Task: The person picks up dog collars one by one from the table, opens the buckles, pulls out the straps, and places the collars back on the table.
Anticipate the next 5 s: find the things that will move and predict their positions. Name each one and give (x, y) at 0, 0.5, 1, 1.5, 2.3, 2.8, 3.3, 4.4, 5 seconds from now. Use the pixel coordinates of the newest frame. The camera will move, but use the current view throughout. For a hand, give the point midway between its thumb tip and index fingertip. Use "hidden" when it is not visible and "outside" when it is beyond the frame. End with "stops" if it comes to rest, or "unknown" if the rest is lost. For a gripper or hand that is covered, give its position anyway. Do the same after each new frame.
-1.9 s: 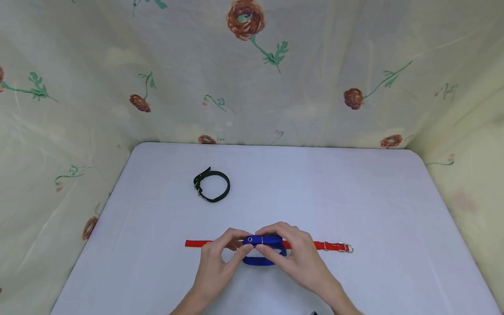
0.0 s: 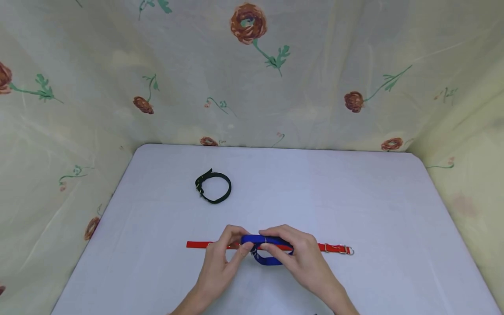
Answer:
blue dog collar: (268, 249) (264, 249) (269, 243) (258, 246) stops
right hand: (269, 234) (266, 236) (273, 230) (273, 230) (270, 236) (266, 239) (269, 238) (271, 238) (280, 223)

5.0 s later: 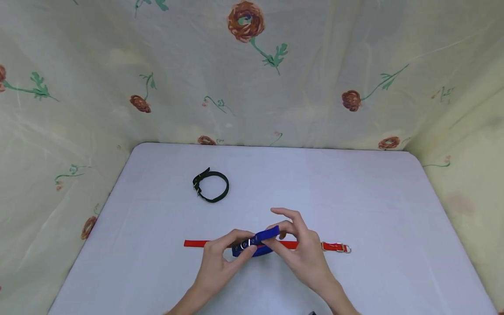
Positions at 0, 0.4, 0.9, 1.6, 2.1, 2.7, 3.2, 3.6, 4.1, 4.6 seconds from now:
blue dog collar: (255, 244) (256, 247) (256, 252) (258, 256) (257, 254) (263, 243) (259, 246) (263, 242) (263, 243) (257, 252)
right hand: (277, 222) (267, 229) (267, 234) (270, 237) (266, 238) (274, 229) (271, 232) (282, 221) (281, 222) (269, 234)

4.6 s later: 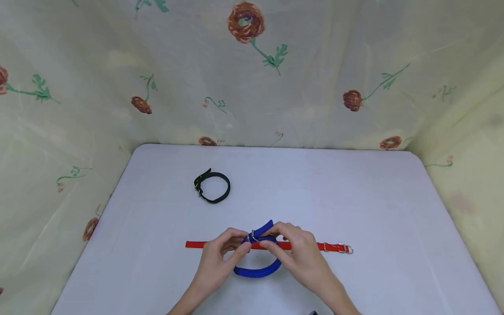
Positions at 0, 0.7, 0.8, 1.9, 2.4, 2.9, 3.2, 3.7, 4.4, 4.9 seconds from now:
blue dog collar: (258, 253) (262, 250) (261, 251) (270, 258) (272, 238) (270, 222) (270, 229) (266, 230) (267, 235) (268, 237)
left hand: (260, 234) (260, 232) (260, 232) (254, 235) (210, 210) (206, 208) (211, 217) (216, 221) (216, 227) (218, 227)
right hand: (271, 235) (275, 229) (273, 231) (292, 215) (335, 198) (343, 202) (343, 208) (333, 220) (334, 225) (330, 224)

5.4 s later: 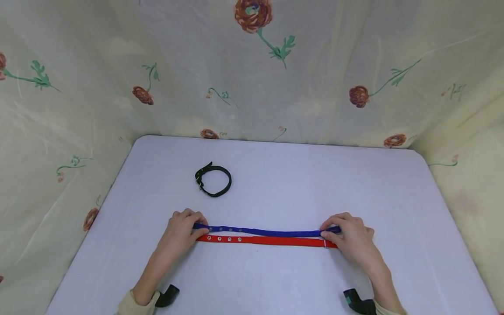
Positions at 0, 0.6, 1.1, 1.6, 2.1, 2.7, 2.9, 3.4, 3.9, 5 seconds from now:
left hand: (221, 224) (224, 220) (224, 221) (224, 225) (227, 224) (229, 222) (229, 223) (222, 198) (210, 183) (212, 181)
right hand: (326, 227) (325, 220) (324, 222) (323, 222) (320, 224) (319, 226) (318, 225) (316, 215) (273, 192) (239, 178)

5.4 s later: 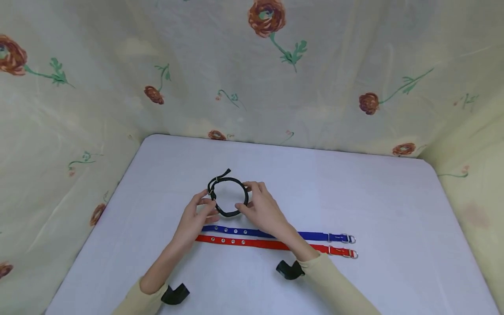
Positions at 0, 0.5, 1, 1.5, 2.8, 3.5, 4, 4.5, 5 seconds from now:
dark green dog collar: (228, 195) (245, 222) (259, 242) (258, 245) (265, 241) (265, 239) (266, 239) (274, 234) (261, 242)
left hand: (224, 192) (241, 211) (256, 228) (265, 231) (268, 231) (268, 231) (267, 229) (268, 224) (267, 224)
right hand: (251, 191) (262, 213) (263, 226) (265, 232) (270, 233) (272, 231) (272, 228) (280, 220) (281, 216)

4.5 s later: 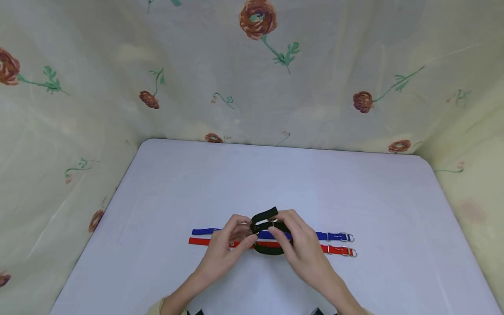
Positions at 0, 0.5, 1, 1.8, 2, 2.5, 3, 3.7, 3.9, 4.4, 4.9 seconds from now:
dark green dog collar: (271, 234) (259, 243) (256, 244) (259, 243) (259, 244) (265, 243) (259, 247) (262, 246) (262, 246) (262, 248) (262, 253)
left hand: (265, 225) (264, 225) (269, 236) (273, 238) (273, 236) (273, 235) (272, 231) (275, 231) (275, 231) (272, 228) (269, 225)
right hand: (277, 221) (278, 216) (270, 236) (273, 230) (274, 231) (280, 228) (272, 232) (274, 235) (274, 235) (274, 235) (269, 236)

